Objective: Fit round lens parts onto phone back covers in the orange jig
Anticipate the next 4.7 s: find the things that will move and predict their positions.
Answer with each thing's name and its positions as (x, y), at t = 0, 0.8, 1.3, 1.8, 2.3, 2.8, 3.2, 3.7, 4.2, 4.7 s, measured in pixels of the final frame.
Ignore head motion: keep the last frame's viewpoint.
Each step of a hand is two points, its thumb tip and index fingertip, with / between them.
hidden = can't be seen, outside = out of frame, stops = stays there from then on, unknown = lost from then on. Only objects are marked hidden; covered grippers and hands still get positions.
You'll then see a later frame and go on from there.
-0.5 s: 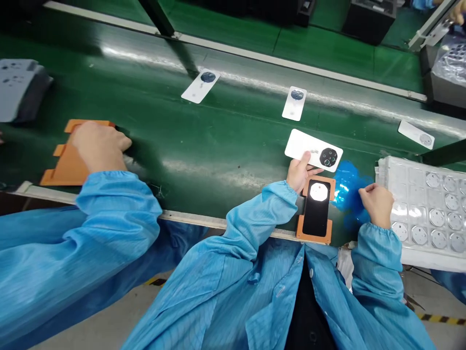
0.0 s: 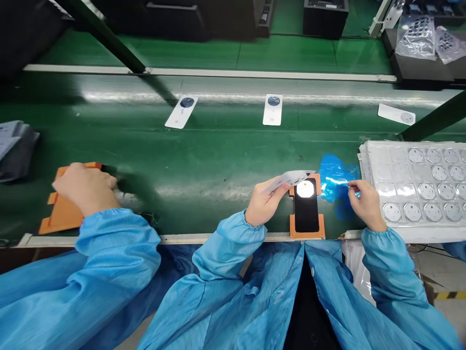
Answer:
white phone back cover: (288, 181) (309, 204) (307, 208) (307, 208) (307, 207) (311, 205) (335, 198) (336, 214) (335, 214) (335, 203)
round white lens part: (305, 189) hidden hidden hidden hidden hidden (330, 217) (326, 226) (327, 226) (326, 220)
left hand: (288, 187)/(297, 180) (297, 203)/(306, 196) (295, 206)/(302, 199) (296, 214)/(301, 203) (297, 211)/(301, 202) (299, 207)/(307, 200) (327, 214)/(321, 208) (325, 223)/(313, 216) (322, 224)/(317, 211) (323, 216)/(313, 217)
right hand: (353, 188)/(347, 186) (323, 203)/(309, 195) (318, 206)/(306, 193) (319, 214)/(307, 196) (322, 214)/(308, 196) (324, 211)/(312, 204) (332, 214)/(334, 208) (330, 224)/(332, 215) (331, 227)/(330, 217) (331, 221)/(330, 216)

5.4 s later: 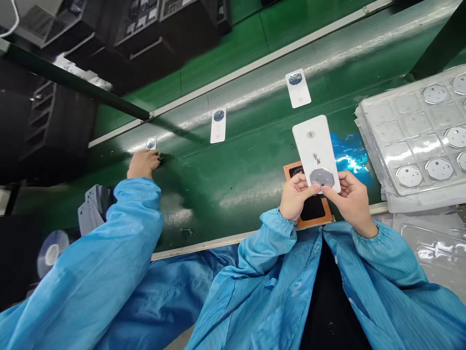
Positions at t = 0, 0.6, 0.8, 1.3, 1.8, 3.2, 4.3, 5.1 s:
white phone back cover: (316, 155) (305, 161) (310, 128) (341, 77) (365, 70) stops
white phone back cover: (298, 88) (298, 88) (298, 88) (298, 88) (311, 78) (247, 135) (251, 142) (253, 147)
round white lens part: (322, 179) (318, 181) (318, 150) (334, 86) hidden (356, 78) stops
round blue protective film: (295, 79) (295, 79) (295, 79) (295, 79) (309, 66) (266, 150) (270, 147) (270, 153)
left hand: (321, 186)/(311, 183) (317, 187)/(308, 181) (308, 163)/(301, 160) (296, 150)/(296, 154) (295, 151)/(296, 155) (261, 143)/(264, 145) (266, 140)/(269, 142) (277, 146)/(279, 149)
right hand: (322, 187)/(328, 182) (321, 186)/(323, 185) (320, 154)/(330, 150) (313, 110)/(322, 104) (308, 97)/(324, 88) (394, 91)/(395, 91) (311, 182)/(298, 179) (304, 185)/(299, 185)

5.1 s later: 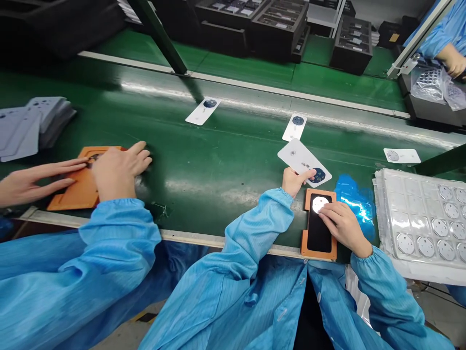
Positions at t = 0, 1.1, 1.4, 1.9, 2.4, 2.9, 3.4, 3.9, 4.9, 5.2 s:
white phone back cover: (304, 163) (317, 173) (317, 174) (326, 175) (327, 173) (317, 171) (305, 161) (332, 225) (322, 225) (322, 226)
round blue protective film: (317, 175) hidden hidden hidden hidden (331, 173) (358, 202) hidden hidden hidden
left hand: (318, 171)/(313, 173) (317, 175)/(321, 175) (319, 176)/(322, 175) (324, 182)/(328, 173) (324, 182)/(327, 173) (312, 171)/(313, 169) (300, 158)/(296, 152) (315, 221)/(327, 215) (307, 220)/(314, 209) (305, 223)/(315, 211)
right hand: (323, 215)/(319, 213) (327, 176)/(325, 177) (328, 177)/(324, 177) (330, 177)/(327, 179) (329, 177)/(326, 177) (336, 179)/(335, 181) (358, 202)/(358, 206) (345, 228)/(338, 217) (330, 219)/(319, 205) (329, 223)/(320, 208)

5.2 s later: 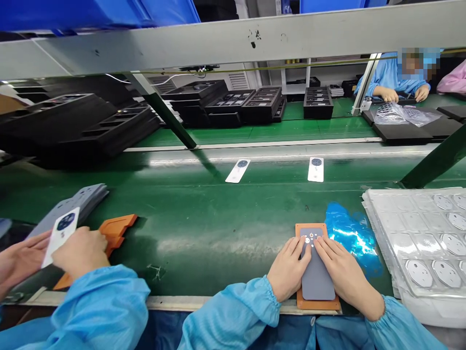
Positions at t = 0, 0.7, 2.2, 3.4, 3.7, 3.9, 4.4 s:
white phone back cover: (316, 264) (315, 264) (317, 263) (317, 260) (360, 243) (361, 260) (369, 259)
left hand: (302, 265)/(310, 248) (306, 264)/(309, 249) (310, 275)/(311, 255) (312, 224)/(311, 219) (322, 255)/(317, 233) (335, 268)/(333, 263) (345, 274)/(344, 269)
right hand: (328, 259)/(315, 243) (331, 263)/(315, 247) (331, 266)/(318, 249) (332, 262)/(318, 247) (350, 252)/(348, 246) (348, 268)/(348, 259) (362, 259)/(346, 258)

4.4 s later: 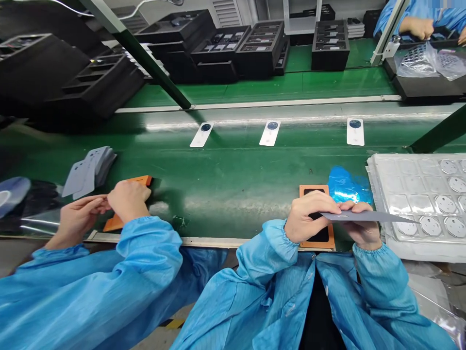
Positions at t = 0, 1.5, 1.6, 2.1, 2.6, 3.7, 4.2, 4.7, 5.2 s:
white phone back cover: (362, 216) (352, 186) (345, 170) (326, 117) stops
white phone back cover: (355, 131) (355, 131) (355, 131) (355, 131) hidden (302, 156) (269, 155) (233, 154) (248, 158)
round white lens part: hidden (338, 184) (329, 169) (326, 122) stops
round white lens part: hidden hidden hidden hidden hidden (460, 183) (329, 194) (313, 198) (313, 198)
round blue protective film: (355, 123) (355, 123) (355, 123) (355, 123) hidden (314, 165) (280, 159) (243, 156) (254, 162)
left hand: (342, 222)/(342, 218) (335, 192)/(327, 191) (324, 180)/(317, 177) (310, 173)/(310, 177) (311, 172)/(312, 174) (288, 160)/(292, 159) (300, 166)/(298, 164) (290, 161)/(292, 159) (307, 172)/(303, 171)
right hand: (358, 213)/(343, 213) (337, 195)/(334, 186) (330, 175)/(331, 171) (338, 139)/(343, 144) unknown

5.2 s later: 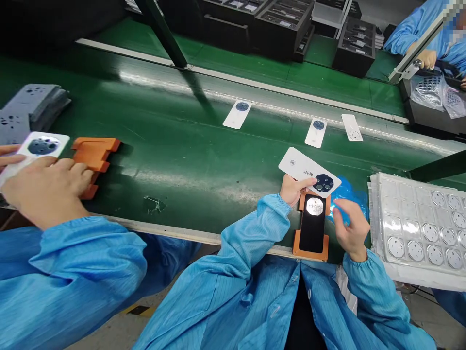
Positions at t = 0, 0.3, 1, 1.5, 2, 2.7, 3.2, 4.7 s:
white phone back cover: (309, 172) (314, 174) (313, 175) (320, 182) (328, 185) (318, 180) (326, 225) (324, 225)
round blue protective film: (324, 183) (327, 188) (327, 185) hidden hidden (358, 209) hidden hidden
left hand: (319, 180)/(311, 177) (323, 184)/(318, 186) (315, 176)/(319, 179) (319, 187)/(327, 181) (324, 196)/(333, 181) (308, 179)/(312, 172) (306, 222)/(318, 216) (301, 232)/(313, 214)
right hand: (334, 211)/(333, 201) (330, 189)/(332, 186) (329, 190)/(328, 187) (330, 187)/(327, 186) (332, 186)/(329, 188) (361, 211)/(358, 208) (333, 229)/(322, 218) (329, 236)/(317, 224)

